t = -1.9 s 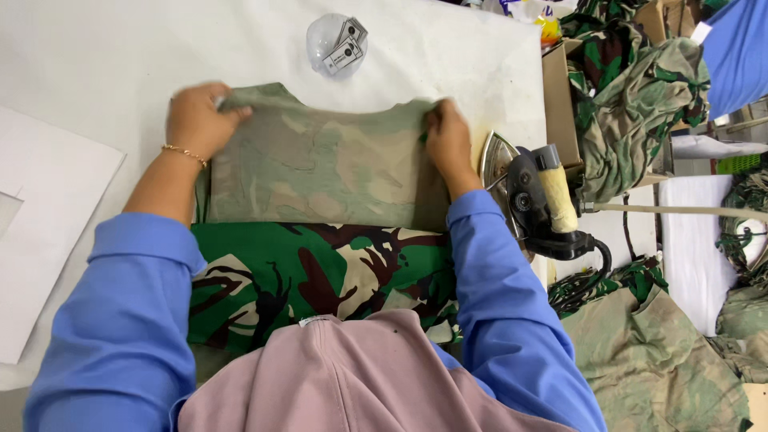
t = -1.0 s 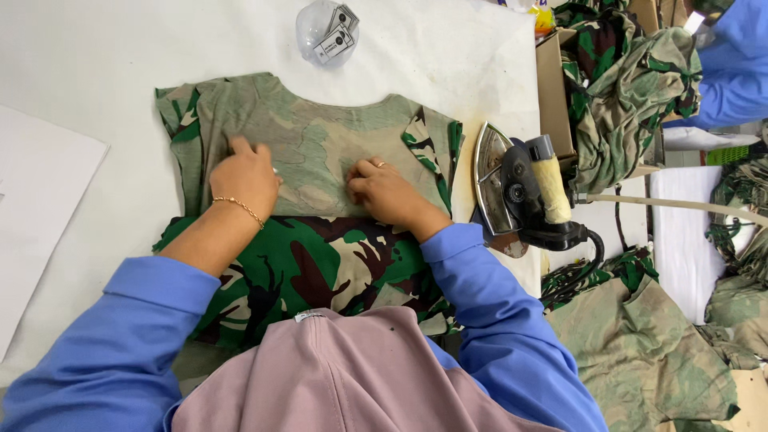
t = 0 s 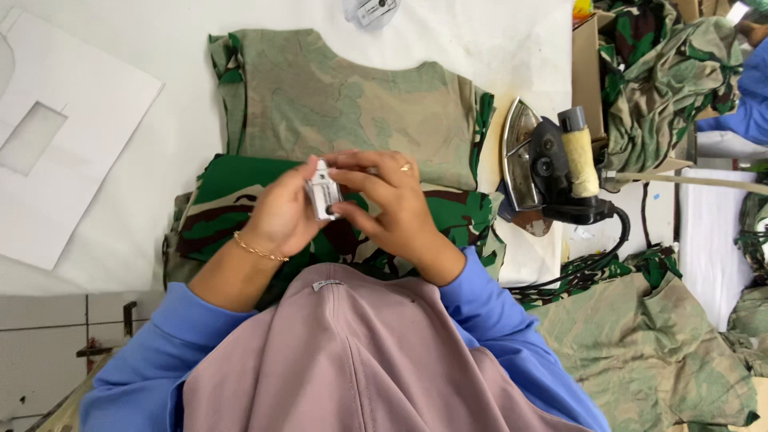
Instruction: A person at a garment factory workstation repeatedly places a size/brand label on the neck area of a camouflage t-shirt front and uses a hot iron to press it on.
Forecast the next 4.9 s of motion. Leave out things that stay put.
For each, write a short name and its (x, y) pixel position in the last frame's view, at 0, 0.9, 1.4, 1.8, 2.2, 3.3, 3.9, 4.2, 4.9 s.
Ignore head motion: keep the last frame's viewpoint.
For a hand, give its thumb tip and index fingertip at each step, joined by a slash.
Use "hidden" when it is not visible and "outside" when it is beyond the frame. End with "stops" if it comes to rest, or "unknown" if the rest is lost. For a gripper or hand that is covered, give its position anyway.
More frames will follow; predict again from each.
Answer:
steam iron with taped handle: (552, 164) (552, 164) (552, 164) (552, 164) (552, 164) (412, 114) (545, 167) stops
small stack of white labels: (322, 192) (318, 99) (350, 98) (350, 98) (285, 63) hidden (254, 222) (326, 249) (265, 248)
white size label: hidden (385, 114) (373, 100) stops
left hand: (313, 156)/(351, 155) (337, 101)/(338, 109) (359, 108)/(357, 86) (355, 106)/(356, 85) (302, 70)/(298, 43) (180, 152)/(198, 141) (269, 214)/(275, 203) (321, 250)/(333, 243) (248, 256)/(273, 215)
right hand: (327, 207)/(329, 174) (398, 111)/(401, 104) (382, 107)/(383, 87) (381, 108)/(383, 87) (509, 84)/(526, 56) (384, 64)/(409, 69) (540, 127)/(574, 107) (375, 278)/(376, 255) (432, 250)/(421, 232)

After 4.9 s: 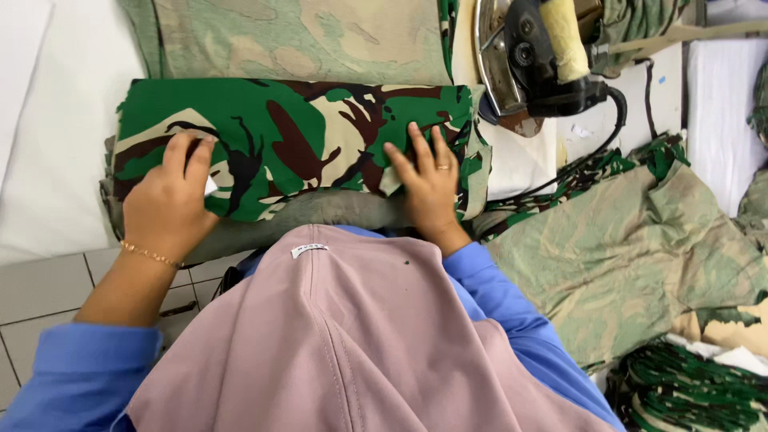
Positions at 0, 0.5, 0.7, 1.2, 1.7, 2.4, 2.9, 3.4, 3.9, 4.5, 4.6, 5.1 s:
camouflage t-shirt panel: (300, 138) (300, 138) (300, 138) (306, 120) (313, 44) (295, 32) (290, 9) (289, 10) outside stops
small stack of white labels: (210, 185) (239, 195) (230, 198) (337, 167) outside outside outside outside (265, 45) (275, 45) (276, 47) outside
left hand: (194, 196)/(209, 144) (228, 180)/(234, 167) (249, 229)/(243, 190) (337, 173)/(331, 162) outside outside outside outside (251, 43)/(273, 35) outside outside outside
right hand: (403, 165)/(387, 146) (460, 168)/(442, 144) (470, 177)/(461, 167) (454, 154)/(440, 141) (442, 0)/outside outside outside (412, 4)/outside (375, 45)/(359, 20) (272, 28)/outside (272, 27)/outside outside

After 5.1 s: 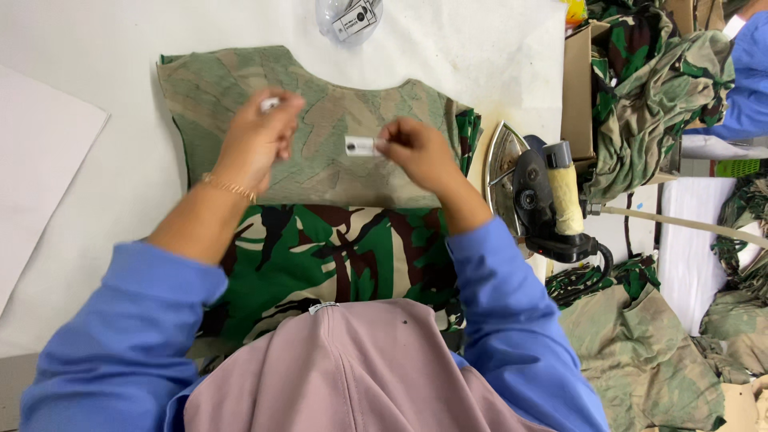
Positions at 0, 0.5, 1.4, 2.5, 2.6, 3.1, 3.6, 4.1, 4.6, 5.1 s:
steam iron with taped handle: (536, 194) (536, 194) (536, 194) (372, 136) (380, 138) (536, 189) (540, 196) stops
camouflage t-shirt panel: (334, 254) (334, 254) (334, 254) (334, 254) (334, 254) (334, 254) (334, 254) (334, 254) (341, 179) (336, 142)
small stack of white labels: (270, 104) (325, 121) (326, 124) (176, 205) (177, 206) (168, 257) (321, 283) (341, 281) (225, 129) (244, 46)
white size label: (362, 146) (354, 125) (350, 126) hidden hidden (355, 123) (355, 123) (355, 123) (355, 123) hidden
left hand: (300, 99)/(296, 101) (335, 137)/(330, 115) (331, 136)/(333, 116) (207, 197)/(207, 181) (208, 199)/(207, 182) (188, 245)/(196, 236) (327, 286)/(324, 275) (347, 288)/(338, 280) (225, 135)/(233, 124) (253, 46)/(248, 46)
right hand: (381, 146)/(385, 142) (362, 137)/(368, 114) (361, 138)/(366, 114) (346, 119)/(377, 103) (355, 117)/(384, 108) (533, 133)/(546, 146) (369, 290)/(378, 281) (372, 281)/(382, 269) (477, 182)/(473, 182) (437, 81)/(444, 88)

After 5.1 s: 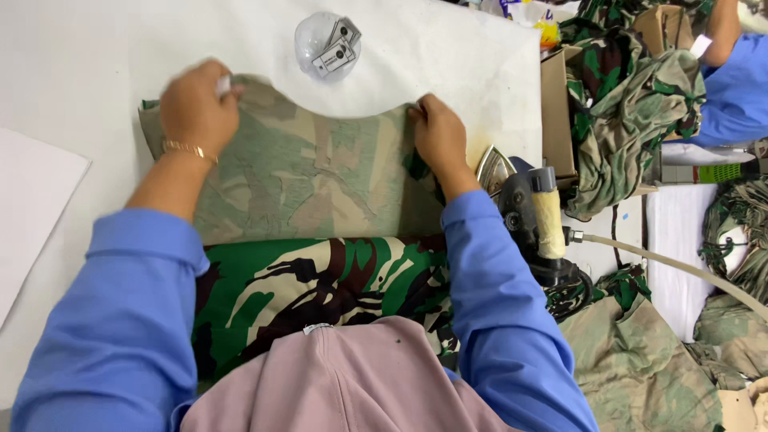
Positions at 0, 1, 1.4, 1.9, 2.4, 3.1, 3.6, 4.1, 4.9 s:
steam iron with taped handle: (526, 216) (526, 216) (526, 216) (526, 216) (526, 216) (526, 216) (526, 216) (526, 216) (487, 206)
small stack of white labels: (223, 85) (139, 97) (271, 183) (282, 218) (313, 250) (307, 151) (311, 156) (310, 157) hidden
left hand: (232, 85)/(227, 86) (133, 98)/(123, 96) (271, 203)/(257, 178) (291, 181)/(330, 187) (301, 210)/(342, 210) (325, 169)/(318, 136) (322, 169)/(324, 146) (318, 169)/(320, 148) (90, 213)/(87, 199)
right hand: (416, 111)/(422, 117) (423, 162)/(426, 126) (363, 199)/(362, 198) (344, 222)/(341, 215) (320, 257)/(330, 259) (344, 166)/(351, 142) (348, 169)/(350, 147) (350, 168)/(352, 150) (488, 195)/(512, 174)

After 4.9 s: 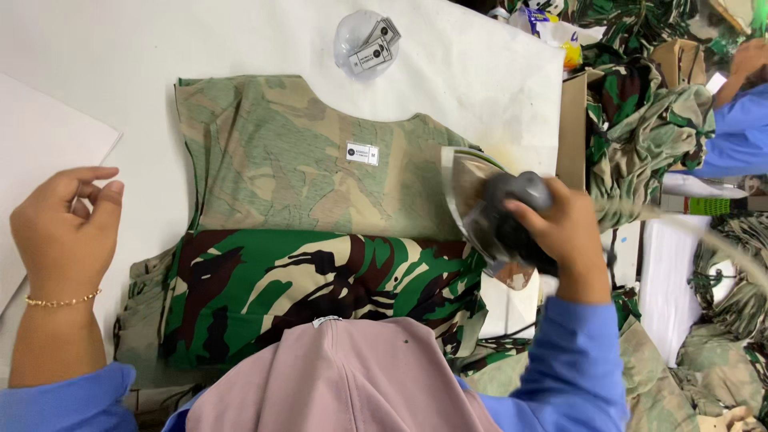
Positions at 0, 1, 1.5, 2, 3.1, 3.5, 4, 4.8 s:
steam iron with taped handle: (502, 216) (463, 188) (536, 228) stops
camouflage t-shirt panel: (322, 278) (322, 278) (322, 278) (338, 267) (346, 177) (341, 195) (341, 178) (337, 172)
small stack of white labels: hidden (116, 145) (260, 306) (343, 319) (286, 188) (267, 143) (250, 99) (224, 91)
left hand: (114, 186)/(113, 173) (145, 135)/(135, 130) (260, 287)/(284, 271) (358, 339)/(353, 310) (275, 139)/(272, 129) (280, 148)/(266, 136) (271, 105)/(256, 95) (253, 108)/(223, 97)
right hand: (508, 205)/(532, 187) (467, 146)/(489, 162) (507, 212)/(528, 189) (377, 314)/(386, 311) (437, 172)/(436, 165) (421, 176)/(428, 169) (442, 127)/(450, 131) (410, 127)/(418, 111)

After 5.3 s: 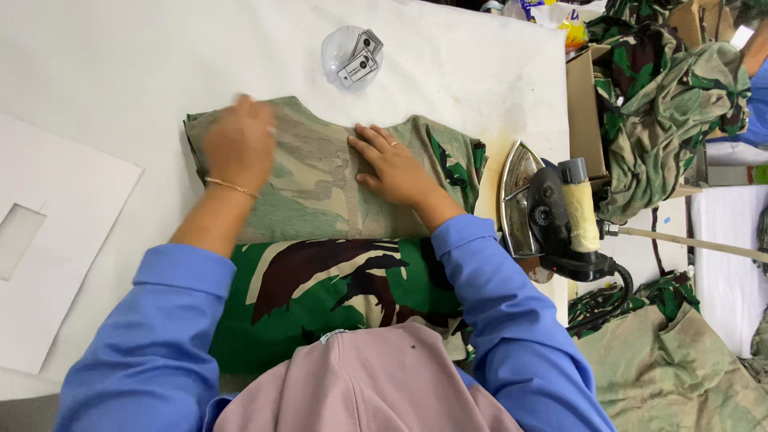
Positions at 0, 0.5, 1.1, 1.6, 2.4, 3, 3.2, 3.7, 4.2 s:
white size label: hidden hidden hidden hidden (354, 251) (357, 164) stops
left hand: (264, 125)/(258, 124) (337, 172)/(354, 151) (327, 172)/(347, 154) (288, 215)/(296, 214) (344, 266)/(348, 248) (317, 190)/(312, 181) (335, 177)/(330, 162) (343, 175)/(341, 154) (324, 172)/(319, 153)
right hand: (360, 179)/(348, 140) (430, 133)/(440, 131) (383, 190)/(394, 144) (387, 191)/(381, 171) (365, 261)/(368, 253) (368, 165)/(374, 156) (369, 173)/(375, 151) (371, 174)/(374, 153) (399, 166)/(410, 141)

